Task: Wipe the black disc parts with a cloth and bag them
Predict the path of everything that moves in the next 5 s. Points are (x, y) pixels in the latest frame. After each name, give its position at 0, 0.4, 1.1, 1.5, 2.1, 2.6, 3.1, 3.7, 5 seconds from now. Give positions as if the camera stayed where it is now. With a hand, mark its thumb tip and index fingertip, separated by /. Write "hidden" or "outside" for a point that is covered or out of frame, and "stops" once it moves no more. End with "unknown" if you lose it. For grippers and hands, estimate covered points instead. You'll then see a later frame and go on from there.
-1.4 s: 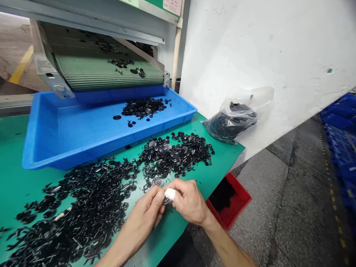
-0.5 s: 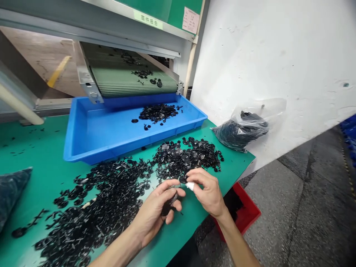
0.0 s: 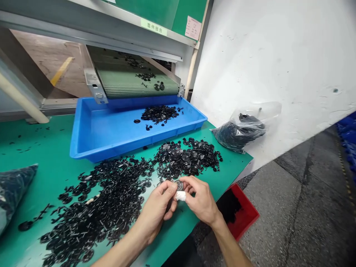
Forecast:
handful of black discs: hidden hidden (168, 202) (168, 202) (168, 202) (168, 203) (169, 199) (170, 194) hidden
black round disc: (179, 185) (178, 195) hidden hidden hidden hidden hidden hidden hidden
black round disc: hidden hidden hidden (181, 188) (179, 188) (174, 192) hidden hidden hidden
black round disc: hidden hidden hidden hidden hidden hidden (182, 192) (175, 185) hidden
left hand: (178, 182)/(176, 194) (178, 184)/(176, 200) (176, 180)/(176, 188) (180, 184)/(176, 200) (180, 183)/(180, 193) (177, 181)/(180, 184) (182, 186)/(179, 202) (174, 180)/(177, 179) (183, 186)/(180, 200)
right hand: (182, 193)/(177, 183) (184, 190)/(175, 192) (192, 164)/(185, 160) (185, 193)/(175, 190) (195, 177)/(187, 174) (202, 176)/(191, 174) (188, 199)/(177, 192) (193, 167)/(186, 160) (185, 195)/(179, 189)

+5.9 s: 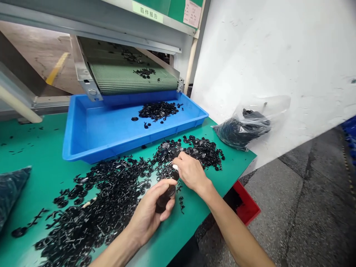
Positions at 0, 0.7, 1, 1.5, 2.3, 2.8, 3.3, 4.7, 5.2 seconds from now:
handful of black discs: (164, 199) (166, 203) (167, 205) (169, 208) (163, 206) (163, 204) (160, 201) hidden (233, 94)
black round disc: (175, 175) (183, 193) (182, 196) (178, 197) hidden hidden hidden hidden hidden
left hand: (171, 182)/(175, 182) (183, 191)/(177, 207) (182, 191)/(176, 207) (177, 190)/(182, 192) (171, 182)/(170, 194) (167, 181)/(171, 189) (170, 180)/(171, 184) unknown
right hand: (180, 164)/(174, 169) (191, 196)/(184, 196) (187, 196)/(178, 198) (182, 166)/(171, 163) (183, 170)/(180, 174) (176, 165)/(168, 163) (181, 168)/(171, 160) (183, 187)/(174, 176) unknown

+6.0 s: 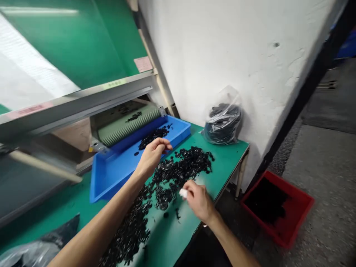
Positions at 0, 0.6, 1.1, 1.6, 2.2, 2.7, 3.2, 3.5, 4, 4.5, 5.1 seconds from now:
black round disc: hidden hidden (179, 186) (169, 204) (160, 224) (151, 236) (155, 235) (159, 241) (141, 231) hidden hidden
black round disc: hidden hidden hidden (152, 210) (152, 210) (152, 210) (152, 210) (152, 210) (149, 216) (154, 225) (167, 207)
left hand: (165, 146)/(170, 145) (161, 239)/(170, 231) (181, 226)/(187, 219) outside/(169, 259) (146, 238)/(153, 229) (147, 236)/(155, 239) (150, 233)/(157, 242) (154, 237)/(160, 247) (136, 228)/(146, 232) (150, 218)/(155, 231) (165, 202)/(169, 211)
right hand: (188, 191)/(182, 192) (173, 197)/(168, 196) (179, 185)/(176, 178) (167, 206)/(168, 199) (158, 230)/(158, 219) (155, 233)/(154, 235) (166, 234)/(154, 235) (166, 231)/(158, 236) (158, 210)/(156, 216) (159, 226)/(154, 229) (175, 209)/(160, 204)

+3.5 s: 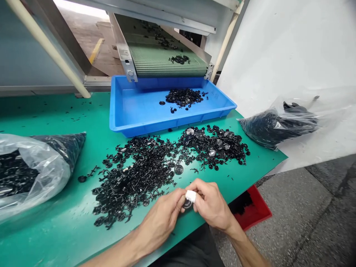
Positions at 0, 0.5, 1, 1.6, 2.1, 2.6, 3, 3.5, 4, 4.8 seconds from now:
black round disc: (187, 203) (178, 188) hidden hidden hidden hidden hidden hidden hidden hidden
black round disc: (179, 169) (172, 173) (188, 186) (207, 177) (201, 171) (198, 171) hidden hidden hidden hidden
black round disc: hidden hidden hidden hidden hidden hidden (201, 172) (199, 179) (193, 170) hidden
left hand: (185, 198)/(187, 209) (175, 183)/(182, 190) (191, 179)/(185, 192) (211, 171)/(204, 181) (204, 165)/(205, 173) (200, 161)/(203, 166) (201, 165)/(199, 173) (197, 168)/(198, 180) (193, 159)/(198, 166) (204, 166)/(202, 182)
right hand: (193, 196)/(186, 198) (185, 173)/(180, 177) (194, 191)/(189, 191) (214, 183)/(201, 170) (214, 162)/(204, 159) (220, 157)/(214, 157) (210, 178)/(201, 174) (204, 179)/(194, 174) (205, 137)/(199, 134) (204, 175)/(196, 171)

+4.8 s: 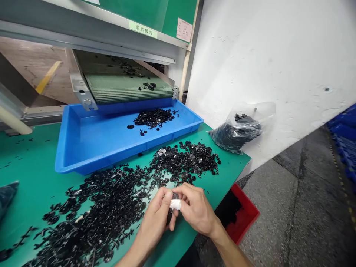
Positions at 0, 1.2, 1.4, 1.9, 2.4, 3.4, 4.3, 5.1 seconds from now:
black round disc: (175, 197) (163, 195) hidden hidden hidden hidden hidden hidden
black round disc: hidden hidden hidden hidden hidden (172, 187) (182, 196) (167, 192)
left hand: (174, 191)/(175, 208) (158, 183)/(171, 186) (169, 186)/(172, 194) (179, 193)/(177, 206) (172, 188)/(175, 203) (177, 189)/(179, 194) (180, 194)/(177, 209) (166, 185)/(172, 183)
right hand: (178, 199)/(169, 197) (191, 175)/(188, 175) (186, 178)/(180, 168) (188, 203)/(179, 197) (182, 186)/(173, 188) (185, 195)/(170, 187) (189, 198)/(174, 191) (171, 167)/(164, 166)

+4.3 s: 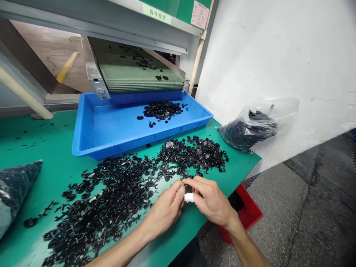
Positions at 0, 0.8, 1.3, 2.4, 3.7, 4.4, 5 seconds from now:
black round disc: (187, 189) (173, 183) hidden hidden hidden hidden hidden
black round disc: hidden hidden hidden (180, 188) (181, 186) (170, 184) hidden
left hand: (186, 187)/(183, 200) (173, 177)/(179, 176) (180, 180)/(178, 179) (179, 180)/(182, 199) (180, 180)/(180, 192) (170, 173)/(176, 177) (178, 176)/(178, 182)
right hand: (195, 191)/(180, 183) (178, 159)/(171, 158) (187, 158)/(187, 160) (184, 183)/(178, 185) (185, 188)/(177, 185) (174, 151)/(164, 155) (182, 183)/(173, 177)

